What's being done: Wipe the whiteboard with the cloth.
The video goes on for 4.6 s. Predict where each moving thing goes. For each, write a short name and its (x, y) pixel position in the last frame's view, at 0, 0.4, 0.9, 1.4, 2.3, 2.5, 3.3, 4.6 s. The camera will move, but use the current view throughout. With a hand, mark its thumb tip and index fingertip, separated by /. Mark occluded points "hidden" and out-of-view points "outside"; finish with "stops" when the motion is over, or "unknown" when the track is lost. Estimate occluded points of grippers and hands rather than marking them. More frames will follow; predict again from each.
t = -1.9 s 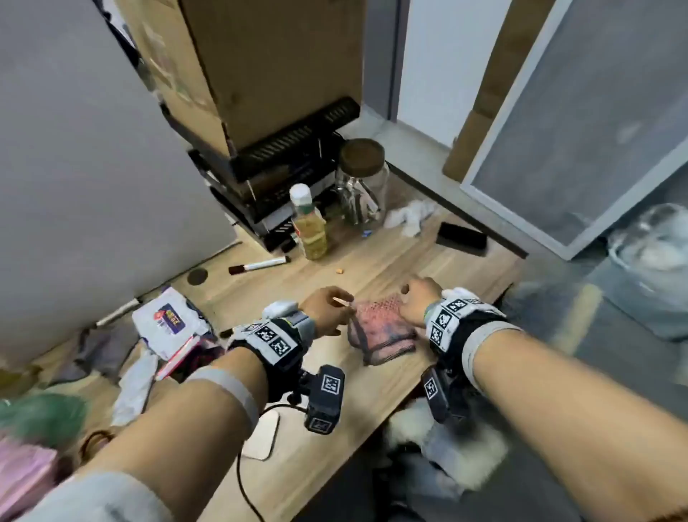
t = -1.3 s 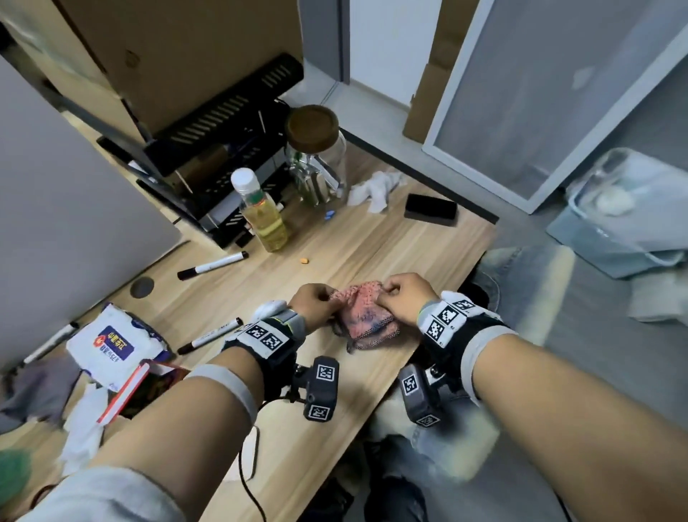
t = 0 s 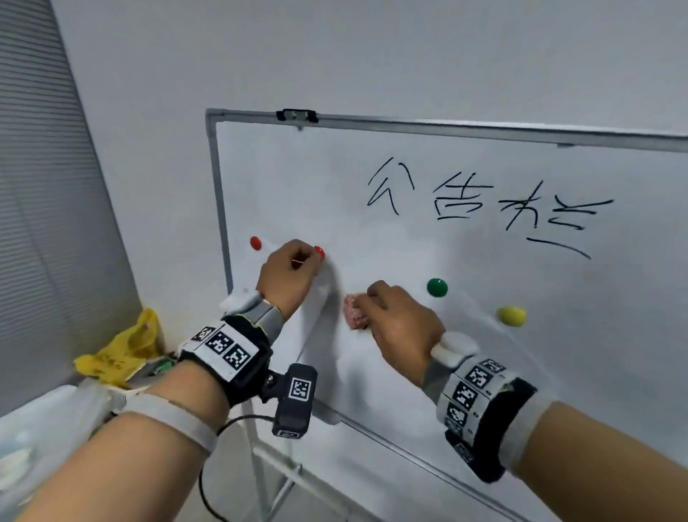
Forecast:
pink cloth: (354, 311) (380, 361) (372, 350) (392, 315) (369, 341) (391, 364) (424, 369) (382, 343)
left hand: (319, 254)/(321, 264) (331, 293)/(337, 293) (331, 298)/(335, 297) (333, 171)/(335, 133) (362, 137)/(380, 118) (366, 137)/(380, 118) (366, 140)/(381, 118) (364, 146)/(383, 122)
right hand: (384, 334)/(364, 318) (396, 387)/(382, 367) (381, 362)/(376, 356) (407, 325)/(405, 323) (390, 350)/(374, 334) (407, 381)/(391, 338) (440, 379)/(424, 348) (398, 365)/(385, 354)

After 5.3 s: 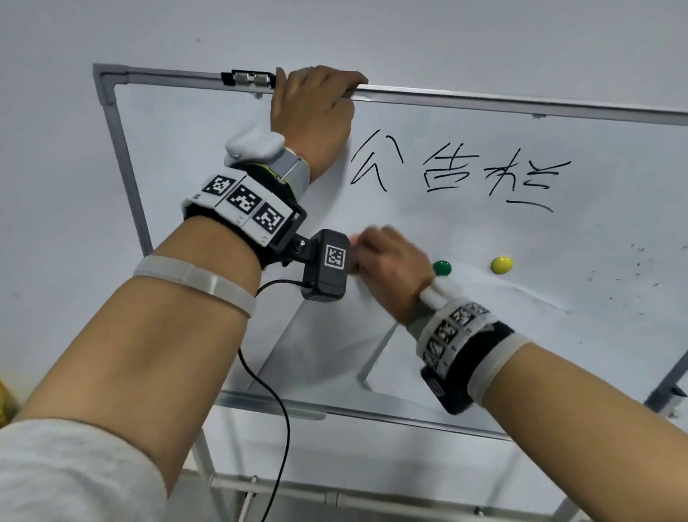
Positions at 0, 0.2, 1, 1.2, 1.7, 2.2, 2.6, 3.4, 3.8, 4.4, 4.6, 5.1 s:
pink cloth: (355, 254) (337, 297) (353, 258) (341, 299) (334, 340) (475, 297) outside (592, 337) (569, 353) (592, 357) outside outside
left hand: (335, 98)/(361, 80) (331, 90)/(360, 85) (329, 100)/(363, 80) (329, 98)/(363, 78) (338, 104)/(358, 89) (529, 97)/(512, 79) outside/(685, 105) (672, 111)/(674, 103) (669, 112)/(672, 104) (677, 114)/(668, 109) outside/(675, 115) outside
right hand: (361, 267)/(355, 268) (350, 306)/(339, 306) (358, 270)/(349, 271) (348, 302)/(337, 300) (338, 352)/(331, 352) (495, 311)/(482, 296) outside (609, 341)/(583, 344) (582, 364)/(569, 360) (613, 371)/(602, 369) outside outside

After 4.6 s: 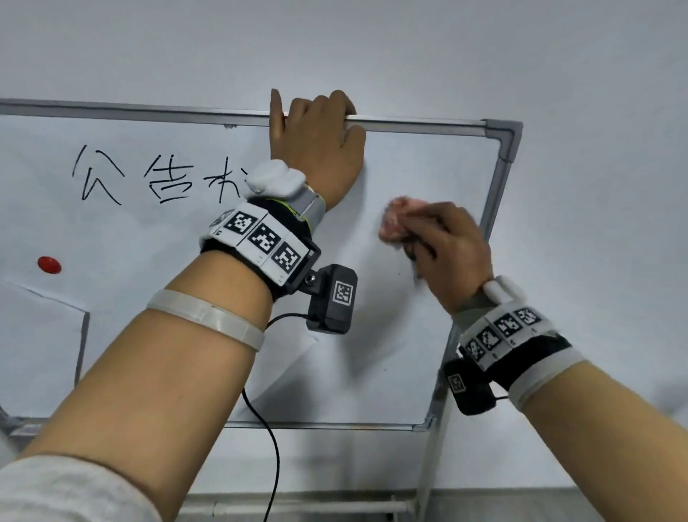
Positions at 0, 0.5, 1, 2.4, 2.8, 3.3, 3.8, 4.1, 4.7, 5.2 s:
pink cloth: (399, 220) (405, 225) (419, 215) (378, 385) (380, 391) (369, 277) (395, 304) (406, 296) (425, 237) (403, 292)
left hand: (346, 127)/(352, 119) (360, 122)/(370, 118) (352, 125)/(364, 118) (352, 139)/(361, 118) (352, 140)/(362, 122) (345, 133)/(363, 116) (349, 135)/(364, 113) (354, 138)/(366, 115) (356, 143)/(371, 119) (366, 154)/(371, 106)
right hand: (418, 236)/(402, 221) (424, 239)/(406, 238) (438, 231)/(421, 220) (394, 397)/(382, 394) (393, 397)/(381, 399) (391, 295)/(366, 276) (436, 335)/(404, 304) (424, 357)/(413, 299) (446, 280)/(443, 239) (422, 307)/(404, 290)

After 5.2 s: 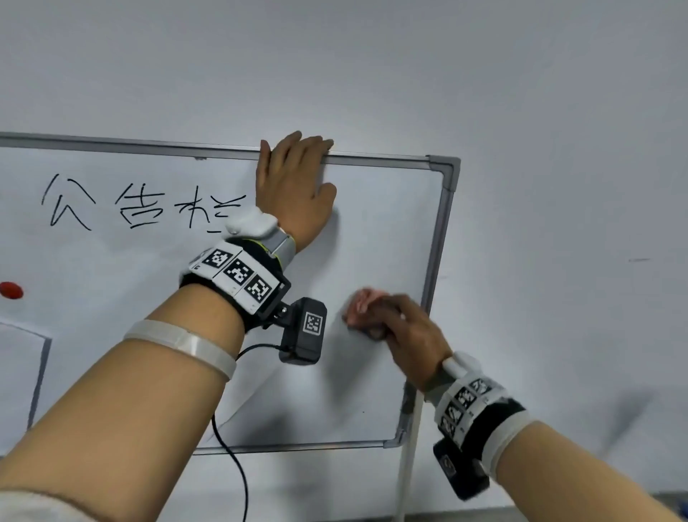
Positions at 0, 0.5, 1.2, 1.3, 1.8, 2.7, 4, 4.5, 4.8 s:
pink cloth: (364, 310) (379, 292) (383, 371) (380, 384) (362, 406) (354, 488) (346, 448) (325, 463) (271, 478)
left hand: (324, 186)/(329, 145) (383, 320)/(380, 285) (390, 379)/(373, 365) (385, 393)/(373, 376) (363, 413)/(359, 408) (346, 491)/(354, 490) (260, 452)/(255, 453) (210, 458)/(205, 457) (163, 444)/(211, 436)
right hand: (381, 323)/(366, 308) (387, 313)/(389, 286) (413, 365)/(428, 374) (412, 364)/(425, 372) (413, 368)/(418, 378) (357, 499)/(352, 472) (343, 455)/(351, 445) (339, 472)/(331, 446) (280, 476)/(272, 466)

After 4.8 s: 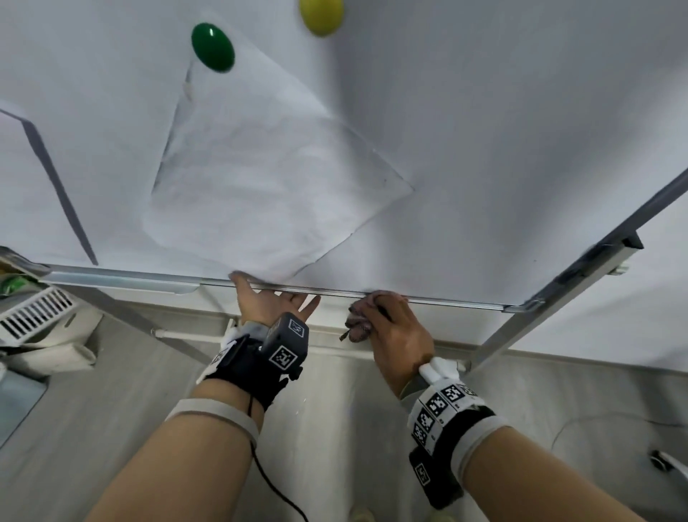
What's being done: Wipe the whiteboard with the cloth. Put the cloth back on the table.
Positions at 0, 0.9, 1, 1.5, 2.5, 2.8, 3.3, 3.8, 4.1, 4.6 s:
pink cloth: (360, 320) (323, 305) (306, 305) (226, 318) (110, 128) (194, 243) (141, 217) outside outside hidden
left hand: (236, 266)/(289, 264) (161, 277)/(219, 282) (143, 278)/(199, 281) (146, 250)/(196, 299) (235, 273)/(259, 237) (85, 249)/(90, 237) outside outside outside unknown
right hand: (371, 320)/(361, 308) (329, 327)/(312, 315) (312, 325)/(296, 316) (226, 321)/(240, 311) (147, 118)/(109, 100) (206, 227)/(214, 237) (151, 208)/(138, 204) outside outside unknown

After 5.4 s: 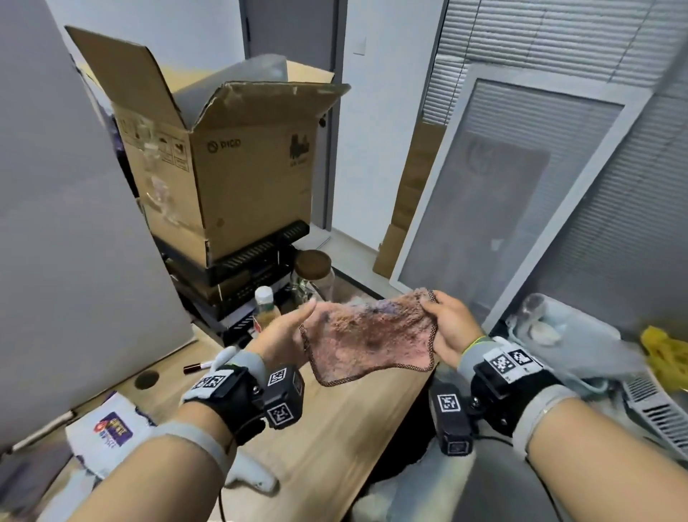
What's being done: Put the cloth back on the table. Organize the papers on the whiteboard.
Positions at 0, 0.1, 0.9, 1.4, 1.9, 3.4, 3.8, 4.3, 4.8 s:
pink cloth: (370, 337) (369, 333) (338, 310) (330, 371) (322, 382) hidden hidden hidden hidden
left hand: (312, 298)/(336, 311) (325, 316)/(335, 312) (358, 268)/(357, 266) (286, 339)/(314, 380) (313, 382)/(309, 356) unknown
right hand: (420, 304)/(411, 296) (420, 313)/(424, 290) (354, 323)/(349, 312) (341, 339)/(331, 340) (341, 396)/(334, 371) unknown

